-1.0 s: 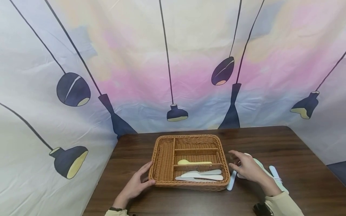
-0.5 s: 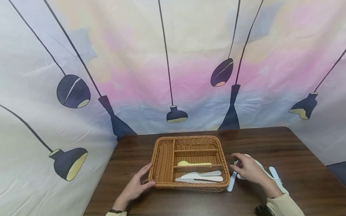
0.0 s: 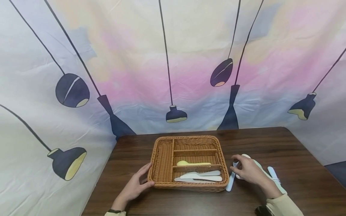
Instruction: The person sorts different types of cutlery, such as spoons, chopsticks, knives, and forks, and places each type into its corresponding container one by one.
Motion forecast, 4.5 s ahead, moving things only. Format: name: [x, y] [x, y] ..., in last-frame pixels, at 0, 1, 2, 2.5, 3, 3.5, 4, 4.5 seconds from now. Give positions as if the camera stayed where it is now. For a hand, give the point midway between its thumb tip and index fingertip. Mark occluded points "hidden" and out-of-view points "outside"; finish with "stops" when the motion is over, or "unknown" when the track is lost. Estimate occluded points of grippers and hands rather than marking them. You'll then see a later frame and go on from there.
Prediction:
light blue plastic spoon: [232, 177] [233, 177] [231, 175] [231, 175] [236, 174] [237, 174] [239, 175] [240, 175]

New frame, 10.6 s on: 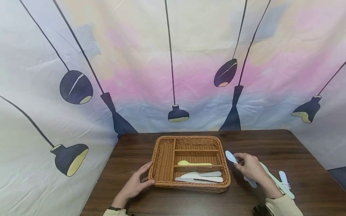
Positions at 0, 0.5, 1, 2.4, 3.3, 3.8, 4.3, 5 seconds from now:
light blue plastic spoon: [241, 168] [241, 165] [238, 162] [230, 159] [223, 157] stops
right hand: [230, 161] [230, 158] [228, 155] [219, 153] [213, 150] stops

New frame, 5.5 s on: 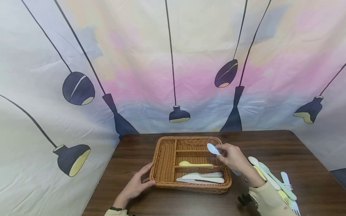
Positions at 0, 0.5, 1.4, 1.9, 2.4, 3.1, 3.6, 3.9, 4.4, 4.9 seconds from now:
light blue plastic spoon: [223, 158] [219, 156] [215, 156] [214, 156] [213, 157] stops
right hand: [212, 153] [209, 152] [204, 152] [203, 153] [201, 153] [199, 153] stops

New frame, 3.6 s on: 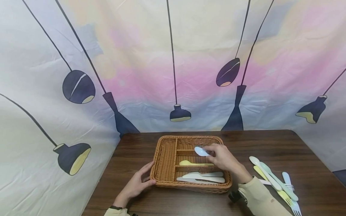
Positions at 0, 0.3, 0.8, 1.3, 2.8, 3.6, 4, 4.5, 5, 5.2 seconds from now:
light blue plastic spoon: [212, 157] [212, 157] [211, 156] [211, 156] [200, 160] stops
right hand: [200, 154] [200, 154] [199, 153] [199, 153] [197, 152] [204, 152] [210, 154] [216, 156] [222, 157] [225, 158]

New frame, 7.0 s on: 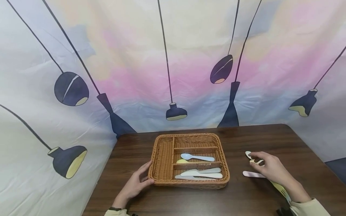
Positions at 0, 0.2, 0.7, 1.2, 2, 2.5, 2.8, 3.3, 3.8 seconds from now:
white plastic spoon: [260, 166] [260, 166] [260, 166] [261, 166] [261, 167] [261, 167] [261, 166] [259, 165] [255, 161]
right hand: [246, 160] [250, 159] [256, 159] [253, 163] [256, 164] [255, 164] [255, 163] [253, 162] [248, 159]

